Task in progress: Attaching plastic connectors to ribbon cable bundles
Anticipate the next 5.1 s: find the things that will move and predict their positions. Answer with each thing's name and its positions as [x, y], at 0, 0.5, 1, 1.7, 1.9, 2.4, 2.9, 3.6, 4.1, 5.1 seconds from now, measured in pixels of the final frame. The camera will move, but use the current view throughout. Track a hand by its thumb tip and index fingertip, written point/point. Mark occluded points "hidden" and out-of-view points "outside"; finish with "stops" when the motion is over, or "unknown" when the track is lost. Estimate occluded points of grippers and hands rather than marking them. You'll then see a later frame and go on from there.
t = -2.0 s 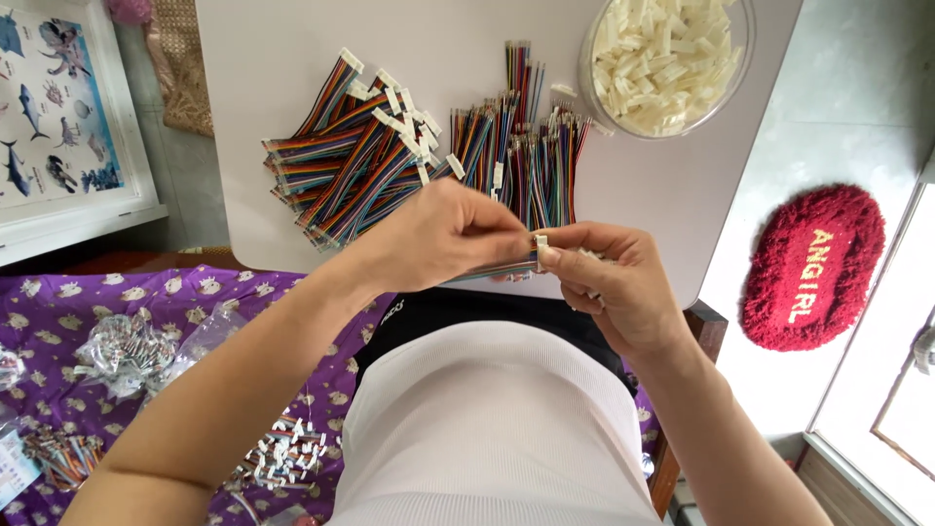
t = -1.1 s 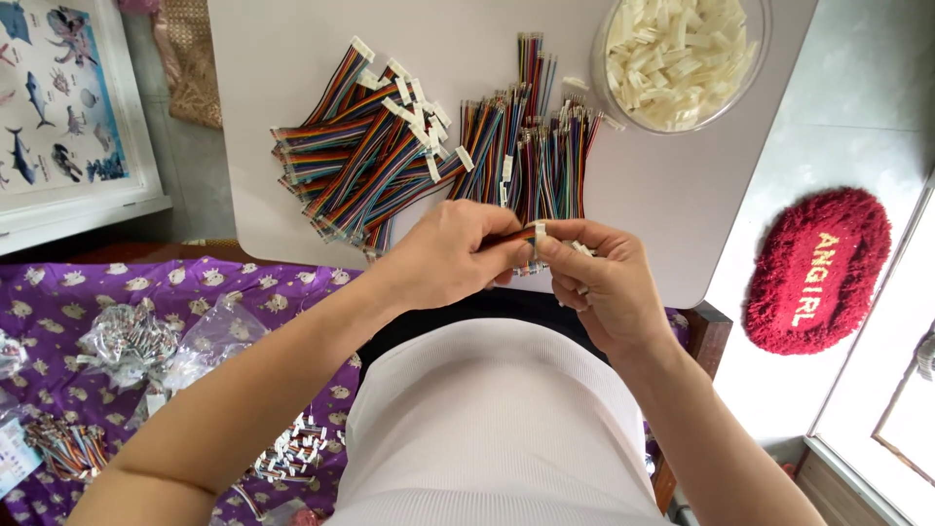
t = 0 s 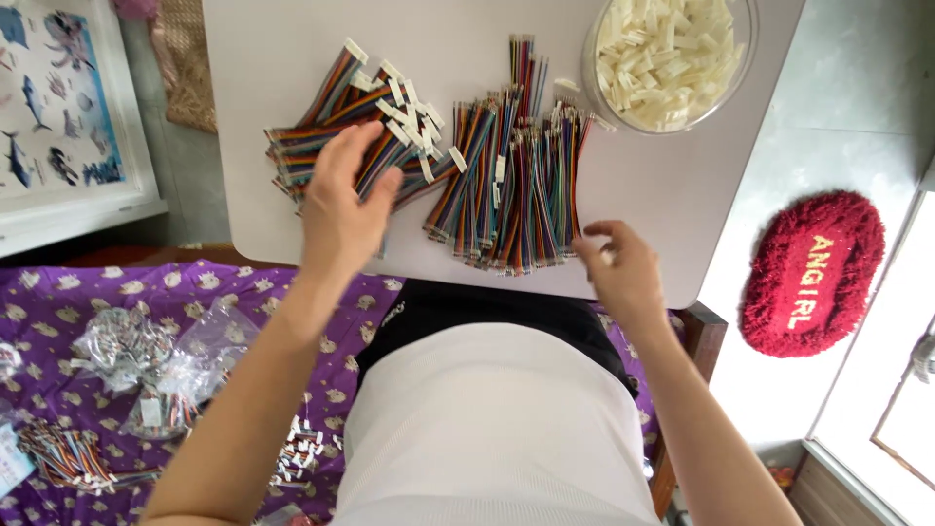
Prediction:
rainbow ribbon cable: [373, 164] [369, 187] stops
rainbow ribbon cable: [544, 202] [547, 211] [556, 210] [511, 272] [517, 264] [519, 253] [509, 243] [492, 274] [474, 286] [473, 284]
handful of white plastic connectors: [606, 257] [605, 271] [604, 290] [615, 283] [619, 280] [613, 283] [599, 265] [603, 284] [616, 299] [612, 296]
white plastic connector: hidden hidden hidden hidden hidden hidden hidden [556, 237] [562, 262] [560, 264]
left hand: [393, 175]/[378, 129] [552, 262]/[550, 266] [577, 216]/[580, 216] [585, 233]/[584, 236] [576, 226]/[579, 231] [571, 233]/[576, 233] [554, 220]/[564, 222] [541, 269]/[550, 266] [540, 284]/[540, 283] [547, 286]/[546, 287]
right hand: [571, 244]/[583, 234] [563, 262]/[559, 264] [557, 290]/[559, 290] [597, 196]/[578, 199] [603, 196]/[580, 213] [599, 210]/[581, 225] [633, 209]/[567, 188] [574, 243]/[560, 225] [577, 265]/[558, 246] [572, 268]/[563, 248]

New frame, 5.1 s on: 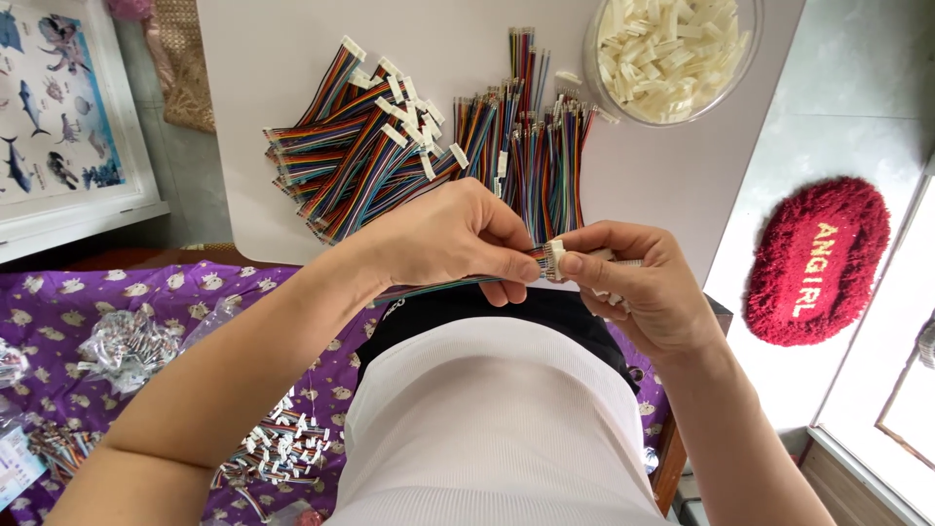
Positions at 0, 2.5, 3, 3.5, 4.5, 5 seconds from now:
rainbow ribbon cable: [467, 281] [356, 191] stops
white plastic connector: [555, 259] [379, 141] stops
right hand: [566, 262]/[557, 242] [893, 105]/[871, 92] [785, 118]/[761, 110] [808, 168]/[767, 159] [526, 280]/[518, 275] [534, 292]/[538, 295]

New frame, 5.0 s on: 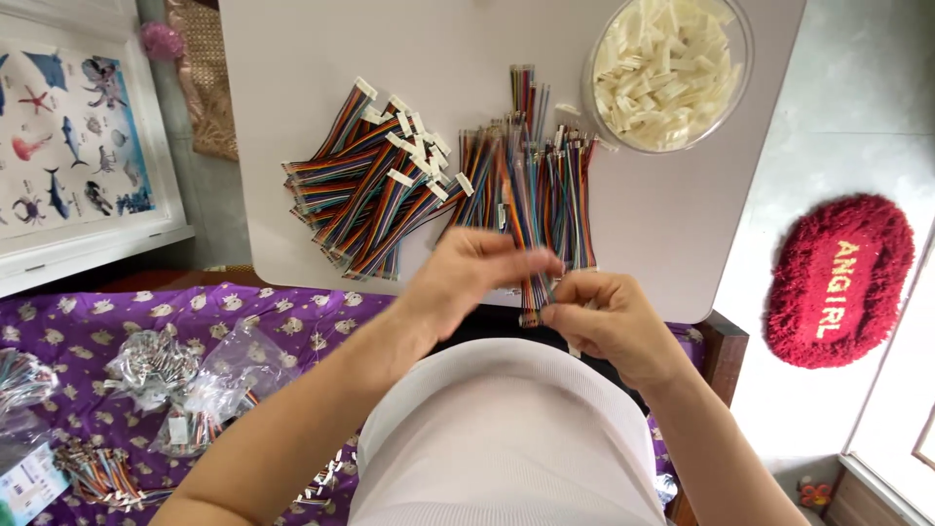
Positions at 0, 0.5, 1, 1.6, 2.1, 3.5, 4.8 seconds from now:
rainbow ribbon cable: [524, 226] [504, 303] [507, 289] [505, 283] [505, 271] [491, 290] [479, 295]
handful of white plastic connectors: hidden hidden [594, 308] [588, 303] [582, 311] [605, 315] [626, 320]
left hand: [549, 251]/[548, 253] [569, 262]/[572, 265] [559, 250]/[568, 254] [555, 255]/[560, 255] [557, 254]/[562, 253] [552, 298]/[559, 291] [543, 299]/[555, 295]
right hand: [547, 315]/[551, 318] [584, 231]/[569, 247] [591, 221]/[550, 229] [578, 230]/[544, 254] [583, 232]/[544, 253] [572, 275]/[554, 256] [576, 293]/[562, 269]

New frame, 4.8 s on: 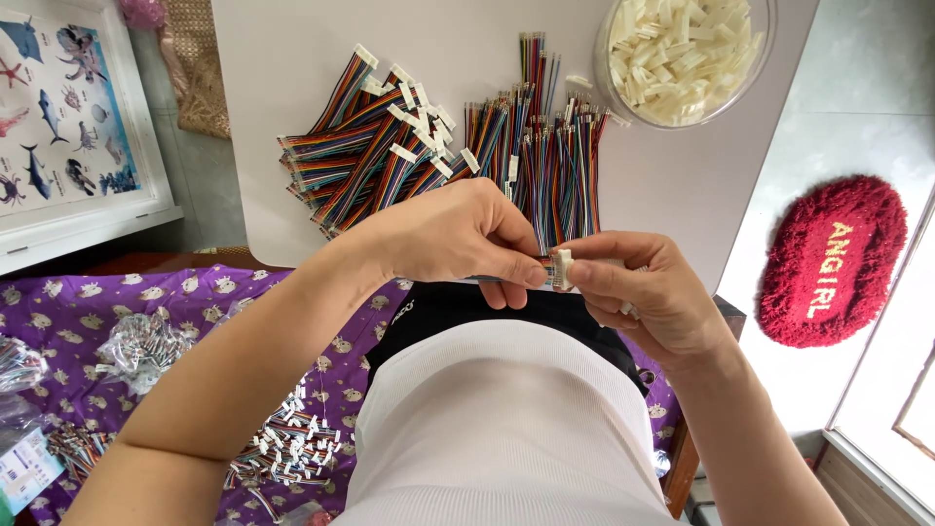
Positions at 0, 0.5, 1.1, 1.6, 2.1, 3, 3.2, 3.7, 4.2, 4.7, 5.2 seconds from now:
rainbow ribbon cable: [475, 279] [481, 274] [487, 278] [516, 255] [511, 261] [387, 208] stops
rainbow ribbon cable: hidden hidden hidden hidden hidden [566, 192] [573, 190] [567, 185] [570, 193] [547, 221] [526, 280]
handful of white plastic connectors: [625, 304] [601, 267] [591, 279] [594, 263] [584, 267] [627, 262] [626, 272] [620, 307] [625, 301] [631, 295] [638, 287]
white plastic connector: [562, 269] [557, 263] [546, 274] [556, 254] [541, 257] [410, 158] stops
left hand: [542, 284]/[553, 280] [538, 282]/[548, 283] [529, 281]/[533, 295] [530, 265]/[525, 288] [528, 264]/[526, 287] [551, 239]/[555, 236] [561, 235]/[567, 234] [586, 230]/[587, 231] [585, 223]/[596, 226] [565, 154]/[586, 160] [589, 239]/[597, 241]
right hand: [575, 277]/[560, 253] [560, 267]/[554, 249] [537, 279]/[539, 262] [556, 259]/[553, 247] [541, 263]/[541, 249] [587, 249]/[603, 235] [574, 248]/[591, 242] [597, 260]/[578, 280] [566, 285]/[552, 287] [561, 313]/[539, 296] [628, 206]/[604, 251]

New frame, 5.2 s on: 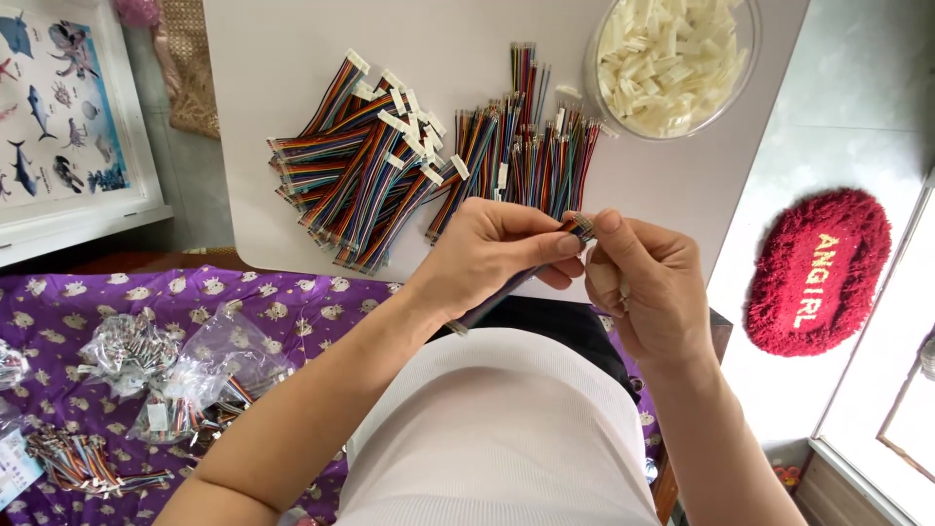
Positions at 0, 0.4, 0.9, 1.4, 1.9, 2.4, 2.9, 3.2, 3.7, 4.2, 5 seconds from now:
rainbow ribbon cable: [511, 283] [513, 277] [514, 266] [496, 276] [488, 292] [483, 288] [467, 287] [466, 285] [468, 283] [473, 283] [480, 282]
handful of white plastic connectors: [622, 292] [613, 290] [606, 301] [603, 275] [586, 288] [603, 300] [598, 270] [598, 270] [604, 270] [602, 271] [591, 280]
white plastic connector: hidden hidden hidden hidden [552, 243] [557, 266] [557, 273] [558, 273] [562, 273] [561, 273] [551, 274]
left hand: [575, 244]/[582, 246] [572, 246]/[582, 243] [570, 259]/[578, 254] [545, 243]/[557, 241] [544, 282]/[553, 278] [541, 287]/[550, 285] [533, 294]/[537, 291] [535, 292]/[539, 289] [538, 286]/[542, 286] [538, 287]/[548, 283] [537, 291]/[544, 295]
right hand: [613, 212]/[590, 256] [603, 225]/[569, 241] [601, 224]/[560, 242] [617, 239]/[566, 207] [561, 243]/[543, 226] [564, 273]/[552, 250] [562, 284]/[554, 254] [566, 286]/[558, 254] [567, 283]/[561, 253] [564, 283]/[557, 256] [549, 285]/[551, 262]

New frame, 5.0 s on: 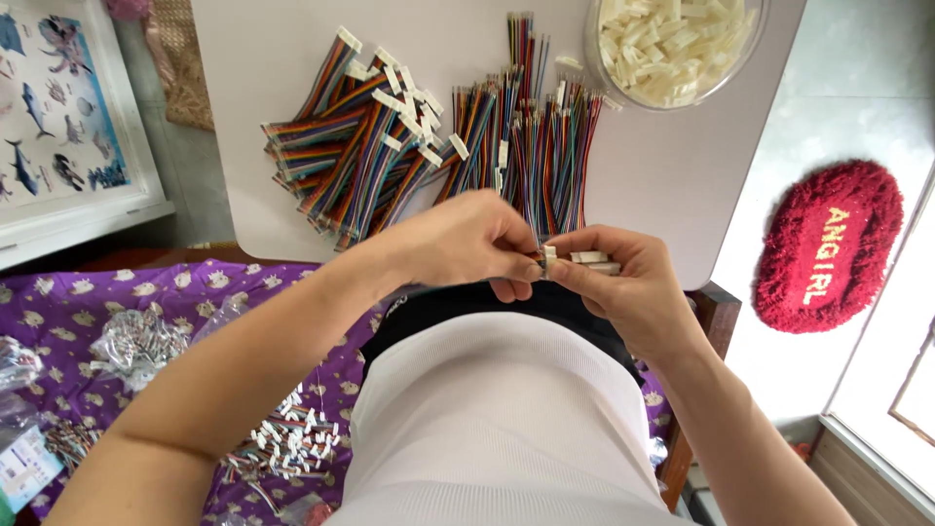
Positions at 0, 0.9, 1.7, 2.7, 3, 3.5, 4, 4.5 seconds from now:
rainbow ribbon cable: [475, 267] [506, 242] [400, 197] stops
rainbow ribbon cable: hidden [571, 158] [573, 183] [527, 205] [511, 273] [514, 266] [512, 266] [498, 268]
handful of white plastic connectors: [593, 263] [578, 244] [621, 239] hidden hidden [619, 263] [620, 278] [621, 292]
white plastic connector: [549, 257] [543, 237] [442, 148] stops
left hand: [538, 276]/[545, 280] [526, 248]/[511, 269] [560, 224]/[565, 223] [540, 125]/[560, 136] [590, 228]/[590, 231] [578, 223]/[588, 229] [568, 232]/[579, 230] [557, 268]/[569, 262]
right hand: [550, 269]/[552, 245] [544, 248]/[547, 231] [578, 229]/[590, 231] [536, 304]/[517, 303] [602, 210]/[586, 220] [611, 189]/[574, 220] [600, 194]/[565, 207] [576, 255]/[559, 226]

